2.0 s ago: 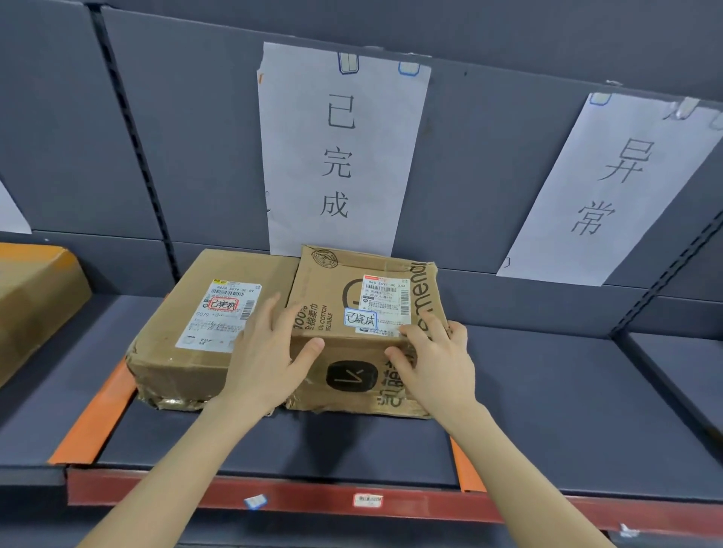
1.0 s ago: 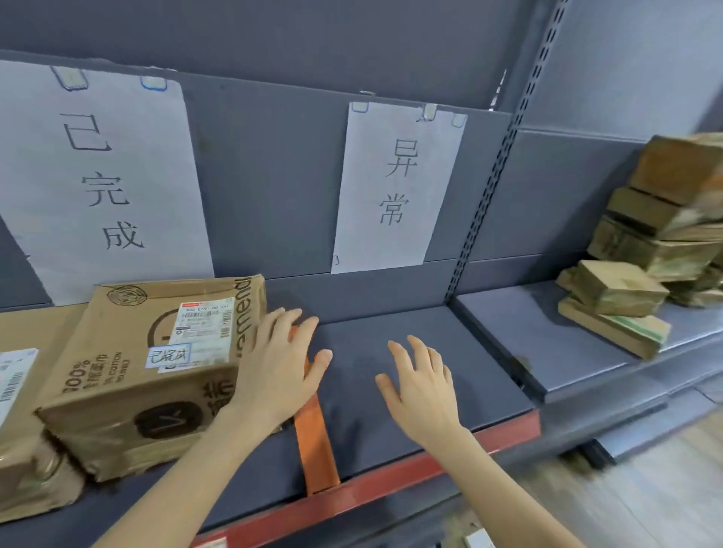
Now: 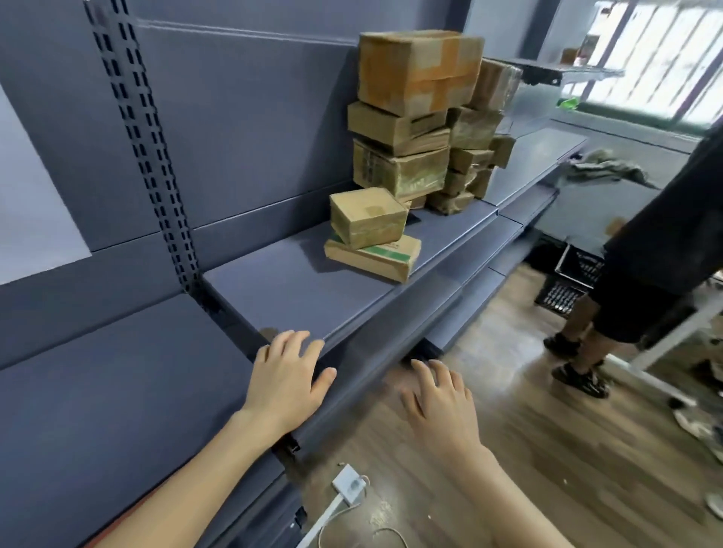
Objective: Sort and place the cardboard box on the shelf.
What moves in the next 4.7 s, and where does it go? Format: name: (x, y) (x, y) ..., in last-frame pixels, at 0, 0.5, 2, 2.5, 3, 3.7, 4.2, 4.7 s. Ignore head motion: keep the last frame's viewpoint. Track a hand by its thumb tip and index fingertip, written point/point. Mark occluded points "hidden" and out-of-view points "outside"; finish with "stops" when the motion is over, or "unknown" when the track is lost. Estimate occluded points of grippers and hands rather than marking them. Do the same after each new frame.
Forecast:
small brown box with white label: (368, 217) (368, 217) (327, 197) (306, 218) (289, 238) (287, 252) (295, 281) (257, 339)
small box with green stripe: (374, 256) (374, 256) (374, 256) (377, 254) (375, 252) (370, 211) (355, 251) (336, 274)
left hand: (324, 370)/(308, 364) (375, 285)/(361, 282) (340, 229)/(296, 208) (315, 221)/(286, 227) (292, 231)/(277, 251) (280, 249)/(277, 261) (289, 283)/(290, 291) (258, 352)/(252, 361)
right hand: (405, 387)/(411, 376) (433, 297)/(437, 290) (354, 169)/(343, 167) (368, 252)/(361, 228) (374, 256)/(365, 231) (401, 194)/(369, 211) (370, 234)/(353, 238) (371, 246)/(317, 270)

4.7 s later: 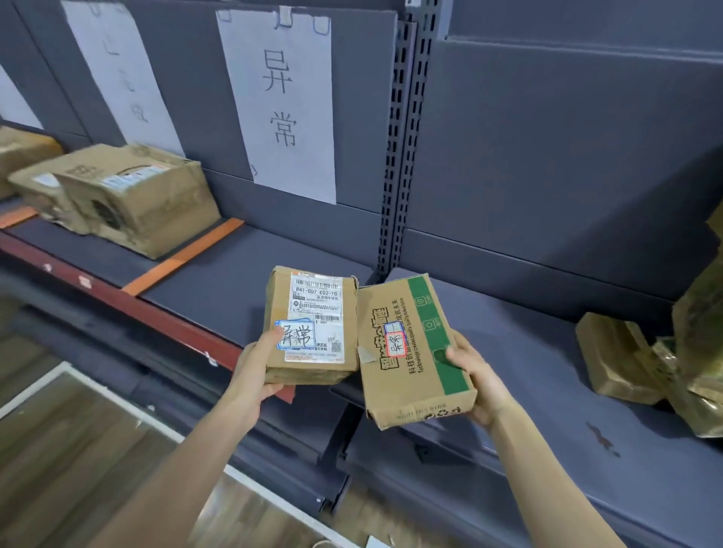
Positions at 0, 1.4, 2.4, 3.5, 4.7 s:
small brown box with white label: (312, 325) (145, 274) (177, 209) (301, 246) (291, 254)
small box with green stripe: (413, 350) (223, 281) (226, 248) (232, 243) (224, 236)
left hand: (280, 326)/(287, 332) (115, 271)/(127, 276) (152, 204)/(162, 212) (246, 274)/(244, 243) (220, 255)/(233, 241)
right hand: (446, 357)/(419, 333) (252, 289)/(257, 282) (255, 246)/(241, 251) (306, 247)/(316, 243) (295, 250)/(307, 249)

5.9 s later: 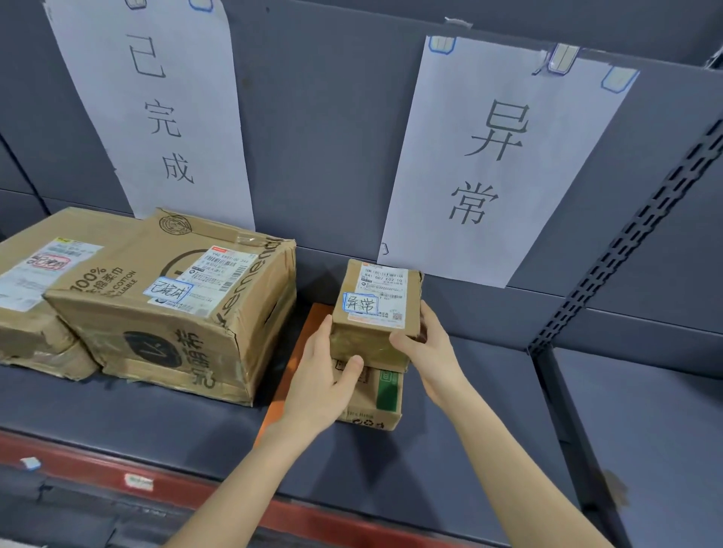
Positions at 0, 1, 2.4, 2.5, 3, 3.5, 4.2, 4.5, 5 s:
left hand: (357, 353)/(333, 306) (347, 354)/(323, 305) outside outside outside outside outside outside outside
right hand: (391, 336)/(401, 294) (396, 340)/(404, 300) outside outside outside outside outside outside unknown

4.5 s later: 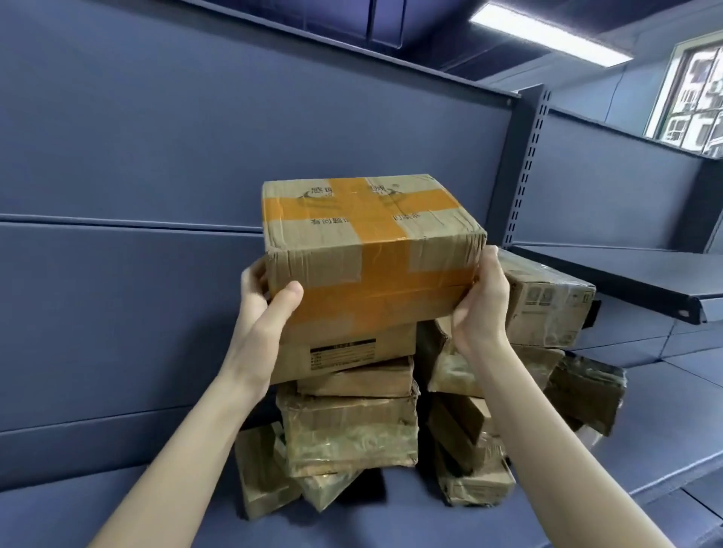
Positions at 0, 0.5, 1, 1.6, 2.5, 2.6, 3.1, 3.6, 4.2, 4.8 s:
box with crossed orange tape: (371, 254) (342, 232) (301, 269) (114, 378) outside outside hidden hidden hidden hidden
left hand: (301, 280)/(288, 255) (246, 277)/(238, 246) (195, 325)/(177, 290) outside unknown
right hand: (481, 239)/(455, 244) (479, 230)/(434, 238) (438, 300)/(389, 251) (179, 482)/(207, 329) outside outside unknown

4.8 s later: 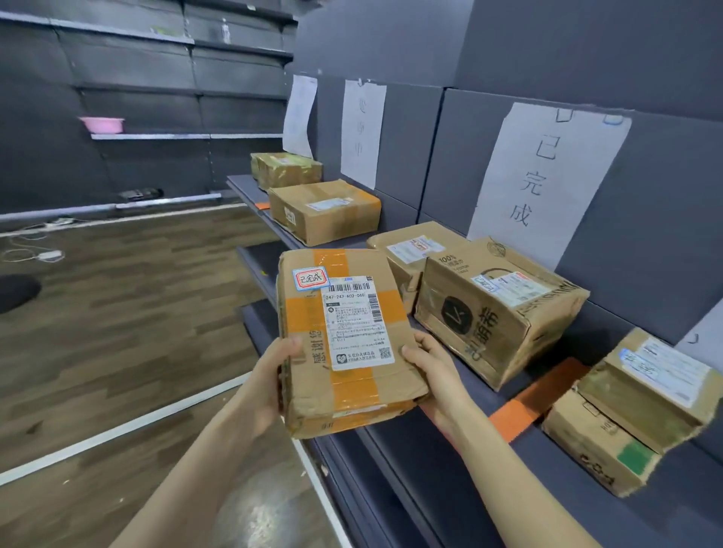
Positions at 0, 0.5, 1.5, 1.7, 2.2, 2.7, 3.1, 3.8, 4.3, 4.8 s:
box with crossed orange tape: (347, 340) (315, 285) (407, 224) (415, 230) (426, 239) (429, 237) (435, 236) (442, 241) (436, 246) (436, 246)
brown box with black Kemeng logo: (499, 311) (499, 311) (489, 296) (496, 307) (495, 307) (491, 302) (488, 299) (479, 292) (462, 278) (462, 278)
left hand: (307, 346)/(328, 340) (262, 258)/(277, 265) (366, 186)/(373, 189) (377, 184)/(383, 189) (393, 181)/(396, 187) (378, 198)/(407, 195) (379, 198)/(408, 195) (392, 212)/(409, 200) (413, 233)/(432, 236) (498, 359)/(519, 366)
right hand: (397, 350)/(391, 335) (330, 279)/(334, 269) (436, 231)/(445, 246) (440, 247)/(456, 253) (455, 259)/(454, 280) (458, 260)/(459, 276) (458, 260)/(460, 276) (452, 254)/(460, 277) (465, 269)/(487, 284) (549, 432)/(587, 448)

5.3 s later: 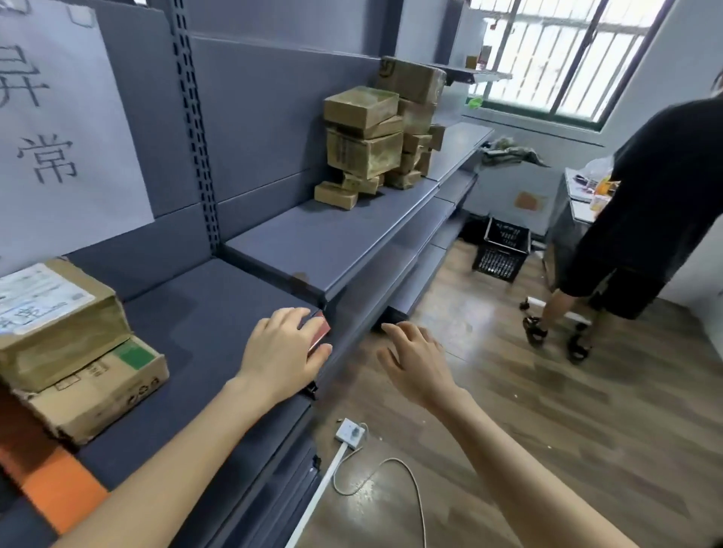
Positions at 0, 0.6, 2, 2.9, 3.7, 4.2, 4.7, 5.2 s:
flat printed box with green band: (361, 106) (361, 106) (361, 106) (361, 107) (364, 94) (366, 58) (361, 78) (354, 93)
left hand: (320, 357)/(307, 345) (398, 291)/(393, 275) (408, 137)/(393, 134) (359, 103)/(343, 98) (367, 85)/(360, 84) (375, 91)/(358, 83) (383, 99)/(360, 91) (369, 102)/(364, 99)
right hand: (378, 342)/(380, 324) (434, 300)/(432, 300) (423, 137)/(416, 132) (387, 97)/(380, 92) (383, 105)/(381, 77) (393, 85)/(391, 64) (387, 93)/(384, 95) (380, 101)/(373, 111)

